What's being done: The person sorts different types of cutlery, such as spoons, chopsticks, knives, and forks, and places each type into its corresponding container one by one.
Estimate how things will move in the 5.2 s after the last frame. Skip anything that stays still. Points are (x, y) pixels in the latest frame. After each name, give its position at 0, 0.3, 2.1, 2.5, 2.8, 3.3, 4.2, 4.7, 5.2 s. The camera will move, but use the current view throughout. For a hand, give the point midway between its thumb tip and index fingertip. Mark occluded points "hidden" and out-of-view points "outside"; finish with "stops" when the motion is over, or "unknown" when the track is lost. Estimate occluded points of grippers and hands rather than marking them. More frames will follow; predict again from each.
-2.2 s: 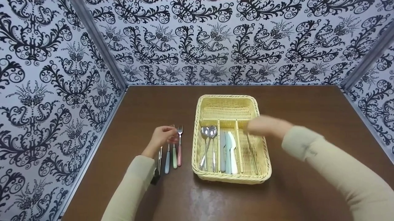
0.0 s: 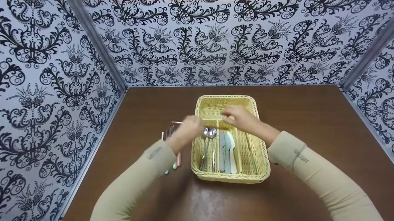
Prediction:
brown chopstick: (201, 125) (217, 130) (245, 154) stops
silver chopstick: (162, 139) (162, 139) (162, 139) (161, 156) (161, 154) (162, 152) (185, 129) (220, 134) (254, 138)
left hand: (198, 126) (217, 129) (165, 141) (166, 149) (163, 151) (162, 149) (186, 128) (219, 135) (185, 123)
right hand: (224, 120) (223, 135) (246, 152) (287, 124) (298, 130) (303, 129) (248, 117) (226, 144) (256, 148)

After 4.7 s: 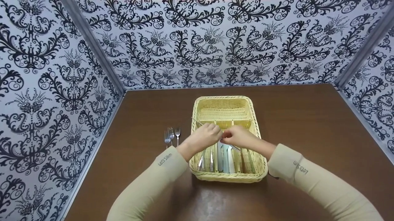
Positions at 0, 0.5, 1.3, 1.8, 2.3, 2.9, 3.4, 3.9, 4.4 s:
silver chopstick: (216, 133) (250, 137) (245, 151) stops
blue-handled fork: (167, 142) (167, 142) (167, 142) (167, 142) (167, 142) (167, 152) (186, 131) (223, 121) (231, 107)
left hand: (216, 135) (183, 124) (167, 130) (163, 138) (166, 154) (167, 155) (184, 137) (221, 131) (196, 128)
right hand: (223, 143) (252, 147) (244, 163) (256, 136) (297, 132) (301, 138) (274, 116) (222, 143) (242, 117)

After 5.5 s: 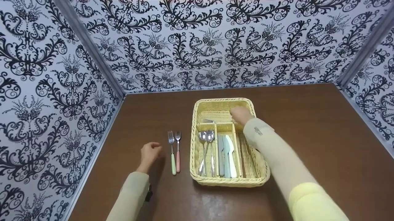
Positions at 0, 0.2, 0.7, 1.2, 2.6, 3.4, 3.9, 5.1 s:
green-handled fork: (172, 153) (172, 153) (172, 153) (172, 154) (220, 122) (226, 113) (229, 110) (225, 120)
left hand: (161, 148) (165, 152) (172, 159) (173, 160) (217, 138) (196, 131) (164, 164) (161, 166)
right hand: (236, 118) (232, 106) (256, 123) (259, 127) (219, 133) (226, 117) (235, 114) (232, 113)

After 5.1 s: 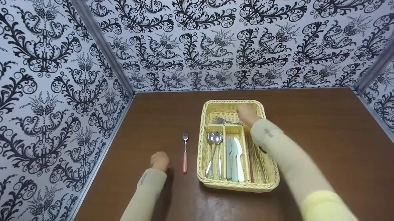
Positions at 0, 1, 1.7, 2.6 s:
pink-handled fork: (185, 152) (187, 153) (190, 142) (238, 130)
left hand: (168, 166) (186, 158) (192, 149) (239, 140)
right hand: (242, 116) (287, 128) (278, 127) (233, 136)

